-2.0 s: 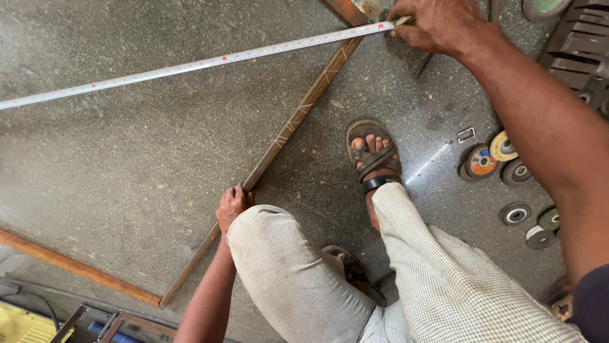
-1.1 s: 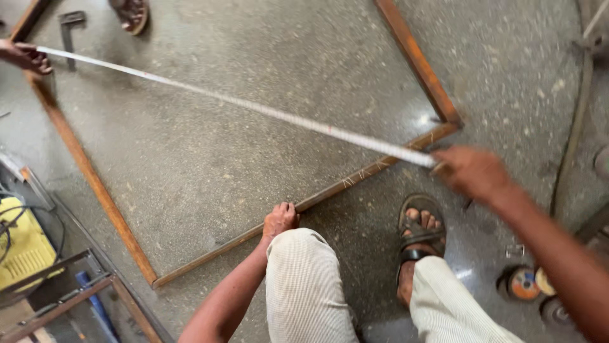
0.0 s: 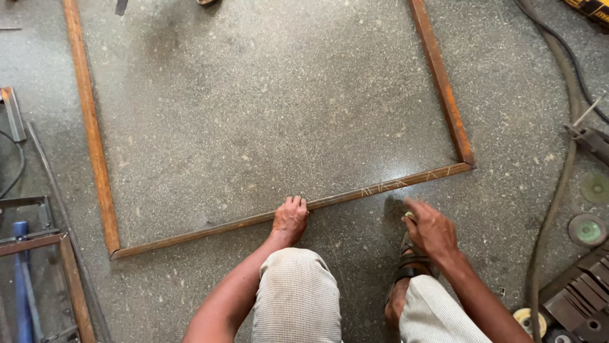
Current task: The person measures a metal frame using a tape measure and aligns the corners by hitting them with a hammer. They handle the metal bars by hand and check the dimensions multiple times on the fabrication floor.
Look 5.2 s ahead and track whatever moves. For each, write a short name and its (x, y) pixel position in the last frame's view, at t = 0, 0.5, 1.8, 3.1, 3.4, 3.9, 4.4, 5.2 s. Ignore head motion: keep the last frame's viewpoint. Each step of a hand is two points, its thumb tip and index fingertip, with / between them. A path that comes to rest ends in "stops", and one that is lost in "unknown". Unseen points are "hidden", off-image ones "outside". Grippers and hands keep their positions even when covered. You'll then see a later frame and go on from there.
tape measure: (410, 216) (454, 225) hidden hidden hidden (465, 223) stops
wooden-handled hammer: hidden hidden outside outside (402, 4) (386, 151) (336, 184) (122, 269)
rusty rectangular metal frame: (304, 207) (302, 207) (274, 218) stops
left hand: (299, 208)/(299, 205) (302, 209)/(301, 202) (379, 81)/(311, 71) (377, 77)/(310, 72) (377, 77)/(310, 70) (301, 148)/(288, 135) (237, 298)/(203, 301) (190, 287)/(188, 289)
right hand: (403, 219)/(405, 209) (453, 228)/(462, 215) outside outside (387, 41)/(400, 43) (378, 179)/(388, 174) (341, 203)/(350, 203) (159, 276)/(146, 249)

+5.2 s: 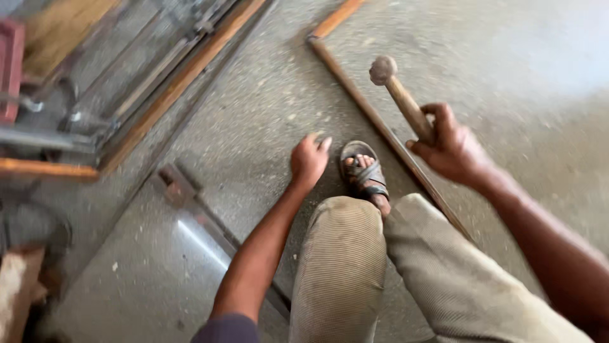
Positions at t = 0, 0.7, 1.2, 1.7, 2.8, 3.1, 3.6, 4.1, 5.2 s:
tape measure: (503, 339) (503, 339) (503, 339) (503, 339) (503, 339) (503, 339) (503, 339) (471, 306) (453, 102)
wooden-handled hammer: (403, 100) (289, 15) (292, 24) (296, 22) (416, 71) (421, 79) (421, 79) (421, 79) (261, 135)
rusty rectangular metal frame: (404, 157) (402, 149) (412, 158) (410, 158) (401, 158) (414, 176) (409, 179) (375, 212) (375, 212)
left hand: (330, 141)/(316, 137) (369, 89)/(359, 99) (371, 90)/(361, 99) (371, 90)/(361, 100) (368, 85)/(353, 101) (364, 88)/(349, 99) (357, 83)/(343, 92) (391, 94)/(394, 65) (264, 141)/(252, 135)
right hand: (409, 143)/(426, 112) (320, 14)/(305, 6) (328, 21)/(323, 10) (329, 21)/(323, 11) (426, 105)/(433, 105) (476, 152)/(492, 139) (452, 339)/outside (457, 301)/(464, 315) (441, 105)/(434, 104)

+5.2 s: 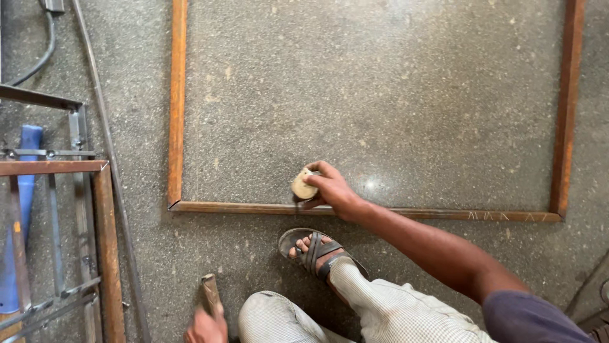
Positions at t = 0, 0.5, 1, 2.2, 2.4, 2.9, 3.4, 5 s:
tape measure: (304, 185) (260, 210) (137, 279) (175, 227) (200, 209) (205, 200) (173, 219) (129, 230)
left hand: (221, 304)/(209, 307) (276, 211)/(264, 190) (167, 282)/(165, 277) (189, 223)/(186, 220) (210, 204)/(208, 203) (216, 197)/(213, 195) (191, 218)/(188, 216) (160, 217)/(157, 219)
right hand: (305, 175)/(303, 170) (279, 207)/(277, 203) (403, 38)/(396, 49) (374, 53)/(372, 54) (370, 55)/(369, 55) (369, 58)/(370, 58) (365, 61)/(364, 63) unknown

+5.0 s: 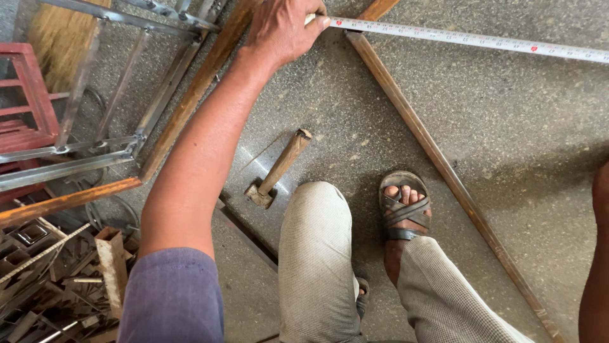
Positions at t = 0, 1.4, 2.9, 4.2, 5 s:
rusty rectangular metal frame: (452, 181) (452, 181) (413, 116) (462, 190) (457, 186)

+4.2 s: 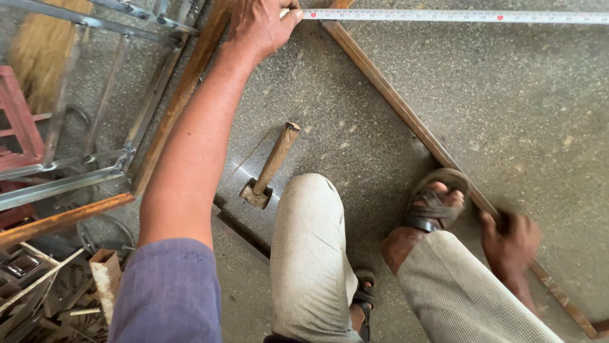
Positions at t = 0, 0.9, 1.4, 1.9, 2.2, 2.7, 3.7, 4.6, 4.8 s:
wooden-handled hammer: (272, 165) (272, 165) (272, 165) (272, 165) (272, 165) (272, 165) (302, 99) (309, 85) (325, 75)
rusty rectangular metal frame: (452, 170) (448, 168) (448, 168) (449, 164) (448, 164) (443, 154) stops
right hand: (483, 217)/(500, 220) (509, 254)/(527, 265) (509, 254)/(527, 264) (510, 253)/(527, 264) (511, 246)/(524, 255) (342, 153)/(330, 136) (328, 135)/(333, 125) (326, 116)/(340, 117) (330, 111)/(346, 114)

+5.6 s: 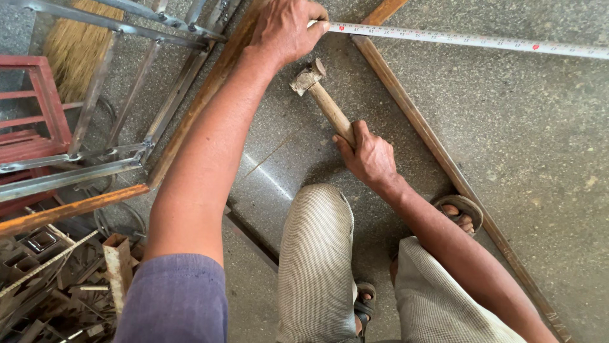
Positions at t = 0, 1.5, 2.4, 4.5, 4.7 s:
wooden-handled hammer: (326, 105) (328, 109) (327, 107) (316, 96) (332, 90)
right hand: (338, 138)/(353, 137) (342, 158)/(360, 140) (343, 156)/(360, 140) (327, 134)/(340, 129) (338, 137)/(352, 127)

